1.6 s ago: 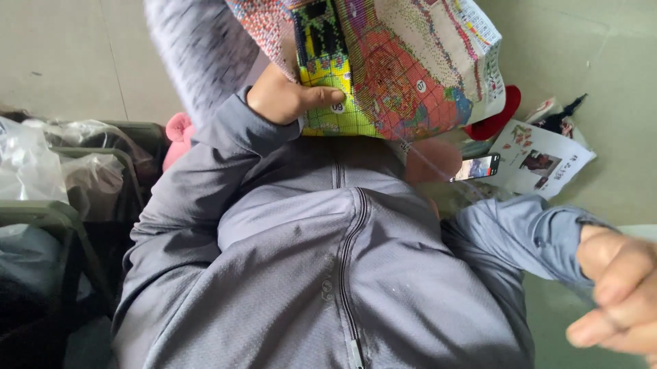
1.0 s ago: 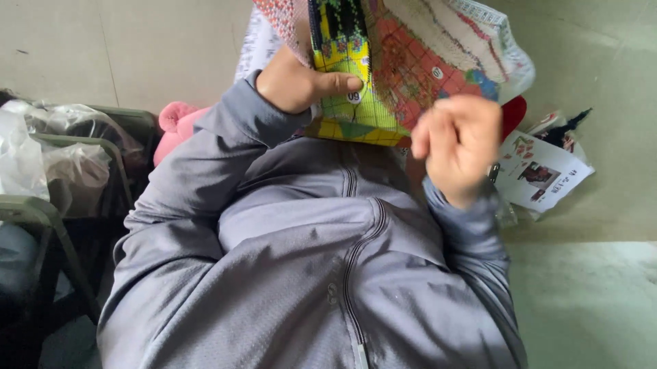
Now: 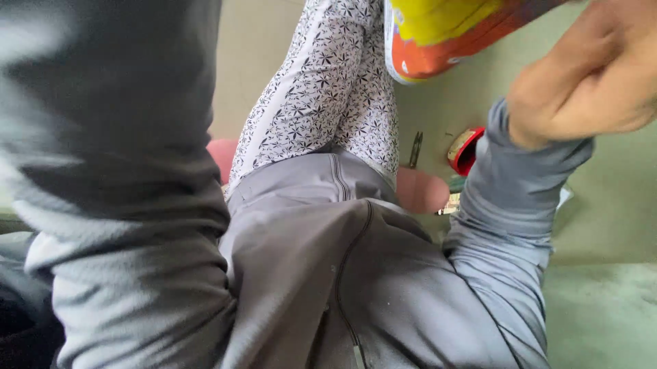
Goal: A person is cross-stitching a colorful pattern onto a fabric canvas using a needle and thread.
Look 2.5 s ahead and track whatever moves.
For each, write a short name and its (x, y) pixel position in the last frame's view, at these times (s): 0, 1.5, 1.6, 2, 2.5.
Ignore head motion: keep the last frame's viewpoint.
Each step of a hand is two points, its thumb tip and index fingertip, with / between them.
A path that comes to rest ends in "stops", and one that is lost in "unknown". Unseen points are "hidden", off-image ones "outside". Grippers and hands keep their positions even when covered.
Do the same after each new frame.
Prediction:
colorful cross-stitch canvas: (457, 29) (336, 89) stops
left hand: (393, 78)/(403, 38) (235, 68)/(178, 6) (298, 97)/(292, 46) (315, 73)/(321, 50) (411, 67)/(426, 27)

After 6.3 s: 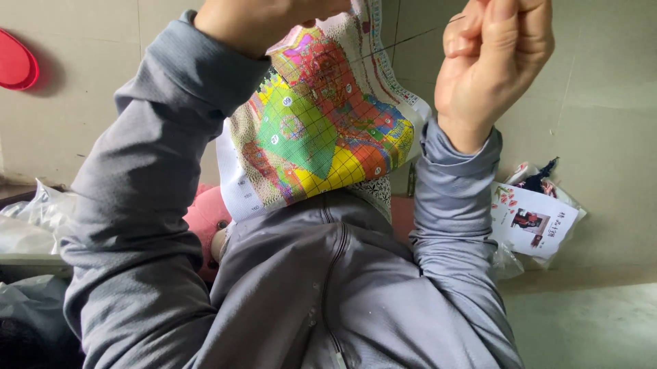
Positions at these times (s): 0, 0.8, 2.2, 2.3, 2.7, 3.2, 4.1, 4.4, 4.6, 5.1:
colorful cross-stitch canvas: (318, 108) (318, 108) (321, 105) (320, 104) (328, 105) (336, 105) (354, 137) (349, 145) (351, 148) (343, 143)
needle with dark thread: (452, 21) hidden hidden hidden hidden hidden (326, 164) hidden hidden hidden
right hand: outside/(486, 15) (514, 6)/outside (253, 172)/(244, 173) (250, 174)/(243, 172) (253, 182)/(252, 180) (287, 205)/(268, 201) (337, 178)/(328, 178) (400, 162)/(376, 160) unknown

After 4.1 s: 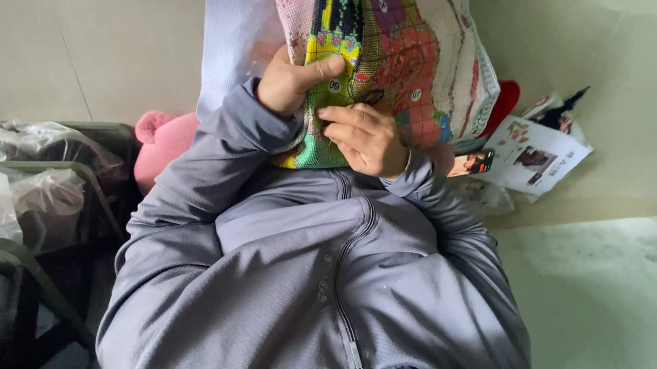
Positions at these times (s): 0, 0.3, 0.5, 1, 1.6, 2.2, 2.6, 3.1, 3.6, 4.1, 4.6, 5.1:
colorful cross-stitch canvas: (364, 77) (356, 86) (360, 90) (351, 84) (345, 85) (345, 83) (344, 83) (343, 85) (345, 83) (346, 80) (348, 75) (345, 74)
needle with dark thread: (320, 111) hidden hidden hidden (359, 85) (356, 85) (359, 88) (358, 90) (358, 90) (345, 90) hidden hidden
left hand: (342, 62)/(349, 46) (347, 86)/(343, 58) (347, 95)/(343, 67) (350, 78)/(342, 52) (349, 89)/(346, 61) (348, 90)/(345, 58) (349, 89)/(344, 60) (349, 89)/(344, 60) (348, 89)/(346, 58) (350, 91)/(347, 63) (349, 82)/(341, 46) (338, 74)/(328, 40)
right hand: (335, 132)/(324, 130) (425, 115)/(389, 102) unknown

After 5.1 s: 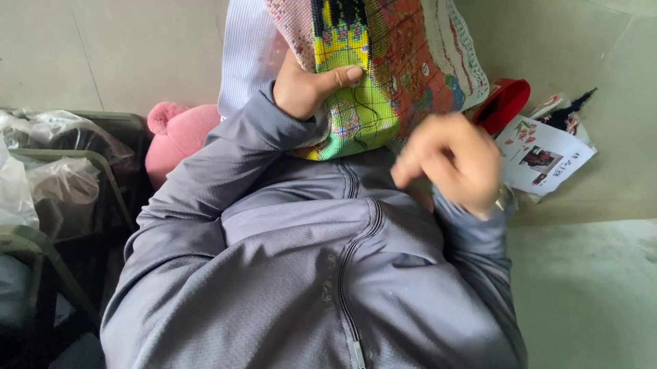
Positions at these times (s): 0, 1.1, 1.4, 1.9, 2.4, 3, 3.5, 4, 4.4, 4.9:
needle with dark thread: hidden (370, 73) (373, 87) (365, 99) (366, 99) (366, 99) (374, 95) (384, 90) (400, 69) (391, 72)
left hand: (358, 71)/(349, 37) (361, 75)/(356, 43) (361, 70)/(356, 47) (364, 79)/(359, 64) (364, 80)/(361, 60) (362, 85)/(363, 66) (366, 90)/(361, 65) (376, 88)/(372, 54) (375, 86)/(370, 44) (366, 75)/(359, 31)
right hand: (423, 146)/(419, 170) (394, 79)/(379, 74) (375, 95)/(381, 89) (366, 101)/(374, 99) (370, 98)/(375, 100) (370, 101)/(376, 104) (374, 99)/(389, 91) (389, 89)/(395, 83) (416, 60)/(415, 66) unknown

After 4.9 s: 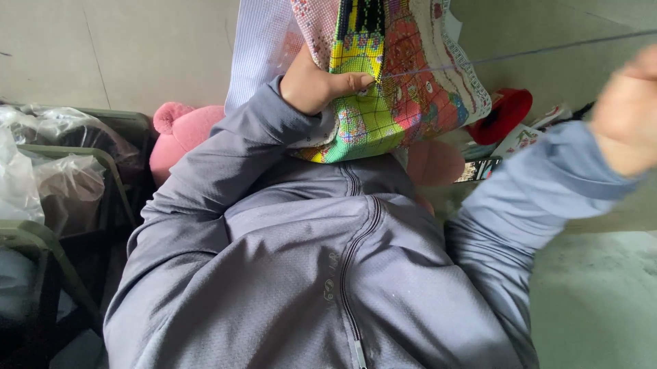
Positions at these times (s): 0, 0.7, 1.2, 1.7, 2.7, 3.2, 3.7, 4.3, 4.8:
needle with dark thread: (398, 76) (387, 79) (382, 80) (381, 80) (384, 84) (384, 83) (383, 82) (382, 79) (553, 147)
left hand: (372, 79)/(367, 35) (374, 79)/(372, 39) (375, 80)/(373, 43) (375, 80)/(372, 41) (374, 81)/(371, 39) (375, 81)/(371, 42) (376, 80)/(372, 38) (375, 81)/(375, 46) (373, 74)/(366, 26)

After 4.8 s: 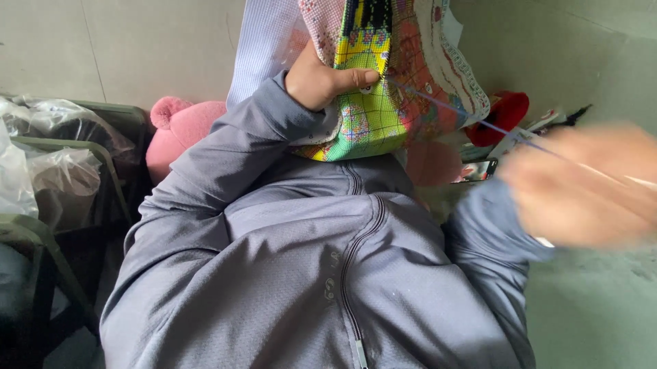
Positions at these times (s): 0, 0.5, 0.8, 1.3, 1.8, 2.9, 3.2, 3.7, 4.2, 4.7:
needle with dark thread: (549, 152) (449, 118) (375, 94) (383, 84) (384, 84) (385, 88) (381, 85) (493, 125) (424, 116) (384, 83)
left hand: (376, 75)/(370, 27) (376, 84)/(366, 21) (374, 85)/(372, 44) (376, 86)/(373, 40) (376, 85)/(375, 43) (374, 86)/(371, 37) (373, 88)/(373, 43) (373, 83)/(368, 38) (374, 81)/(371, 35) (375, 82)/(374, 40)
right hand: (550, 164)/(619, 169) (577, 104)/(529, 87) (391, 97)/(384, 92) (402, 89)/(393, 83) (404, 89)/(393, 83) (394, 81)/(390, 84) (383, 83)/(394, 79) (598, 198)/(542, 165) (446, 108)/(441, 121) (402, 87)/(391, 81)

